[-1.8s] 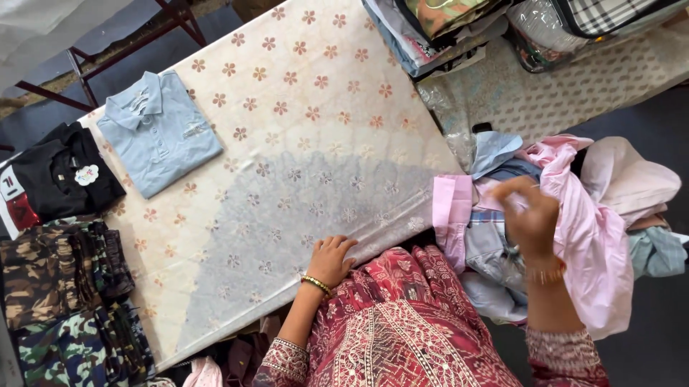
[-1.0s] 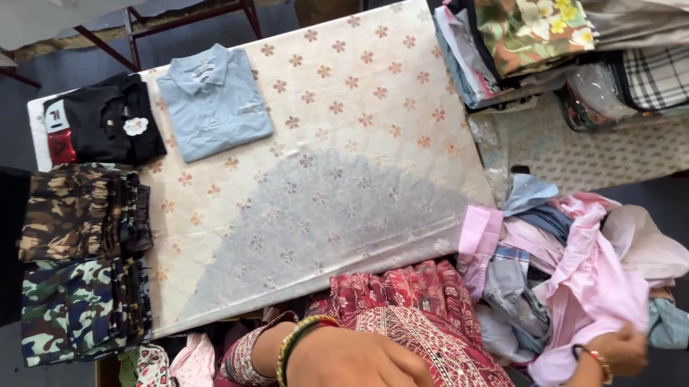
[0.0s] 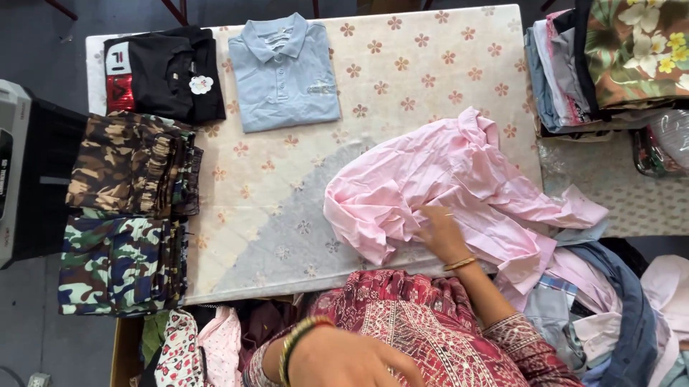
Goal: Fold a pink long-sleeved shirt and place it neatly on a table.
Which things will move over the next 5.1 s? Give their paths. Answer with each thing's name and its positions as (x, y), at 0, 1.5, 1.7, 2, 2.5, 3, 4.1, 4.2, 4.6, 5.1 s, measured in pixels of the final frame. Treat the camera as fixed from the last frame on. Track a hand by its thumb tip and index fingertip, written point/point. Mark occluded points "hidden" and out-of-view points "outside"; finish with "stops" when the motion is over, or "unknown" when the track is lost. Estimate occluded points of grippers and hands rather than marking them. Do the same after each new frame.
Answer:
pink long-sleeved shirt: (441, 188) (395, 204) (389, 203) (378, 205) (467, 178) (513, 148) (359, 114) (360, 113) (362, 120) (371, 129)
right hand: (414, 228)/(416, 206) (438, 205)/(459, 183) (441, 207)/(446, 182) (420, 208)/(420, 186) (626, 149)/(622, 151) (563, 294)/(562, 289) (425, 235)/(430, 214) (416, 229)/(417, 225) (445, 187)/(473, 175) (489, 187)/(498, 177)

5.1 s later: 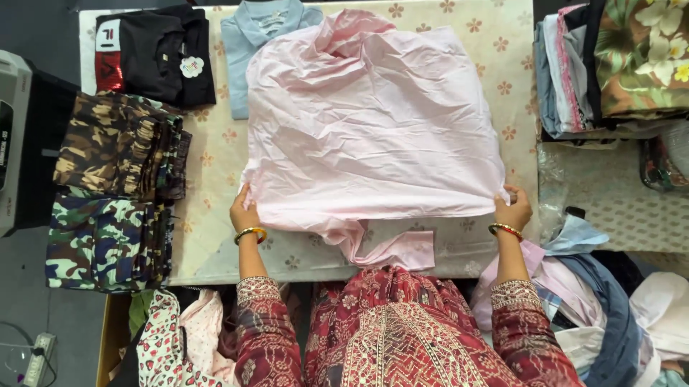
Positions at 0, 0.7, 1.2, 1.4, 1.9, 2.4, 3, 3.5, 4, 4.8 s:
pink long-sleeved shirt: (371, 129) (374, 134) (370, 137) (380, 138) (389, 134) (392, 132) (387, 137) (383, 140) (375, 144) (380, 137)
left hand: (254, 202)/(247, 182) (331, 229)/(320, 231) (341, 180)/(342, 165) (336, 193)/(329, 170) (264, 152)/(261, 147) (266, 154)/(267, 155) (261, 186)/(240, 170) (334, 208)/(327, 187) (316, 197)/(304, 178) (330, 165)/(319, 143)
right hand: (495, 196)/(507, 186) (384, 214)/(380, 192) (368, 200)/(364, 179) (420, 179)/(432, 154) (478, 157)/(495, 141) (483, 154)/(498, 139) (481, 156)/(497, 141) (385, 193)/(389, 170) (421, 190)/(432, 167) (411, 162)/(419, 136)

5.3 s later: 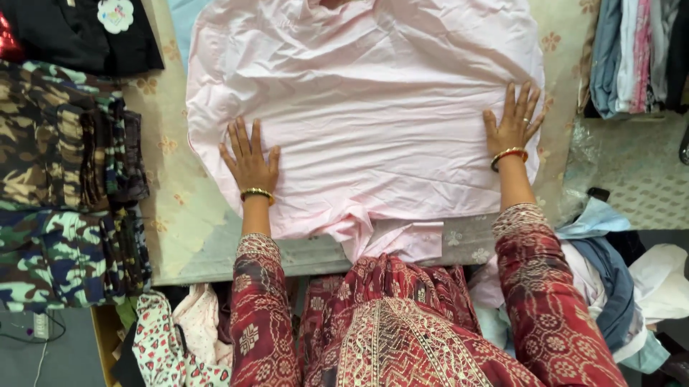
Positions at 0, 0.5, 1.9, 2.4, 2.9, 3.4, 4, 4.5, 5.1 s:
pink long-sleeved shirt: (366, 113) (361, 130) (351, 111) (352, 117) (353, 115) (355, 116) (355, 125) (355, 146) (348, 145)
left hand: (278, 149)/(257, 122) (312, 265)/(304, 232) (221, 199)/(224, 199) (212, 191)/(210, 198) (220, 197)/(221, 198) (220, 199)/(222, 201) (212, 199)/(210, 206) (250, 223)/(248, 218) (284, 220)/(268, 202)
right hand: (481, 114)/(509, 88) (405, 257)/(406, 232) (494, 159)/(509, 141) (502, 172)/(511, 155) (490, 157)/(499, 132) (501, 160)/(510, 142) (515, 168)/(519, 162) (500, 162)/(510, 145) (509, 135)/(521, 107)

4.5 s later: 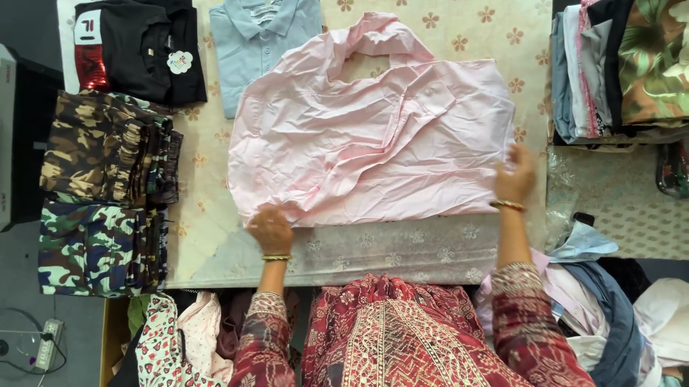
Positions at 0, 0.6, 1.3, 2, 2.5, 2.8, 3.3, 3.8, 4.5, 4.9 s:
pink long-sleeved shirt: (371, 145) (366, 143) (376, 142) (373, 148) (376, 145) (383, 145) (386, 145) (385, 144) (385, 150) (382, 151)
left hand: (278, 211)/(277, 207) (307, 217)/(294, 199) (283, 217)/(274, 210) (257, 211)/(230, 212) (280, 222)/(278, 205) (290, 209)/(289, 202) (286, 216)/(288, 220) (309, 211)/(309, 209) (335, 199)/(330, 176) (404, 215)/(407, 193)
right hand: (497, 163)/(505, 147) (498, 125)/(507, 105) (508, 206)/(523, 203) (528, 197)/(539, 204) (517, 197)/(531, 189) (507, 189)/(527, 176) (516, 196)/(523, 194) (502, 196)/(519, 182) (486, 199)/(499, 175) (419, 213)/(423, 188)

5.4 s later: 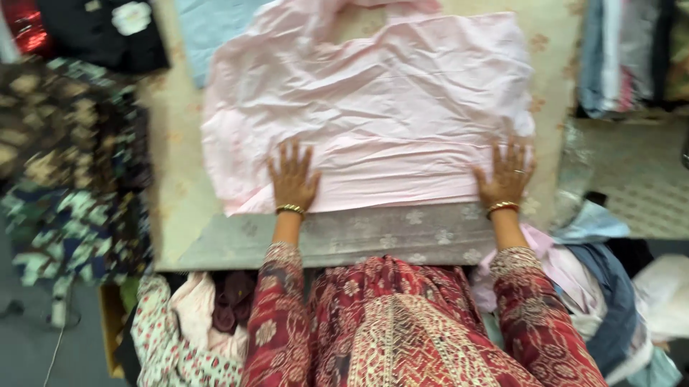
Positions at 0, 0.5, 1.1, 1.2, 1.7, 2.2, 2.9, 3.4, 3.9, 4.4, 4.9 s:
pink long-sleeved shirt: (368, 118) (370, 117) (370, 121) (369, 119) (348, 127) (359, 111) (361, 125) (368, 121) (370, 131) stops
left hand: (318, 172)/(307, 146) (272, 188)/(262, 168) (336, 203)/(337, 180) (292, 193)/(286, 171) (353, 192)/(356, 170) (312, 164)/(303, 137) (365, 199)/(370, 176) (295, 182)/(289, 156) (375, 206)/(381, 184) (292, 198)/(284, 174) (346, 196)/(345, 172)
right hand: (470, 169)/(494, 141) (468, 164)/(491, 136) (378, 196)/(377, 168) (401, 180)/(408, 152) (375, 189)/(377, 164) (486, 172)/(509, 146) (390, 195)/(392, 169) (473, 168)/(487, 142) (384, 208)/(383, 180) (463, 187)/(472, 163) (396, 195)/(400, 166)

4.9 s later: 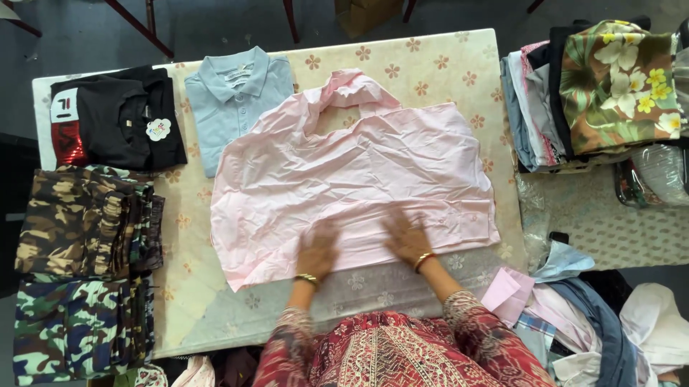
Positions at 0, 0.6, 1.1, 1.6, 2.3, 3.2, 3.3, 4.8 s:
pink long-sleeved shirt: (353, 188) (347, 171) (356, 171) (346, 208) (356, 205) (353, 209) (356, 205) (349, 217)
left hand: (338, 248)/(335, 225) (269, 137)/(244, 112) (251, 134)/(244, 133) (256, 219)/(251, 211) (239, 197)/(242, 190) (235, 206)/(231, 195) (243, 195)/(239, 183) (241, 228)/(247, 220)
right hand: (382, 242)/(383, 216) (441, 119)/(443, 101) (461, 105)/(461, 103) (471, 190)/(465, 186) (474, 145)/(475, 143) (455, 164)/(462, 156) (458, 163)/(463, 154) (369, 235)/(369, 225)

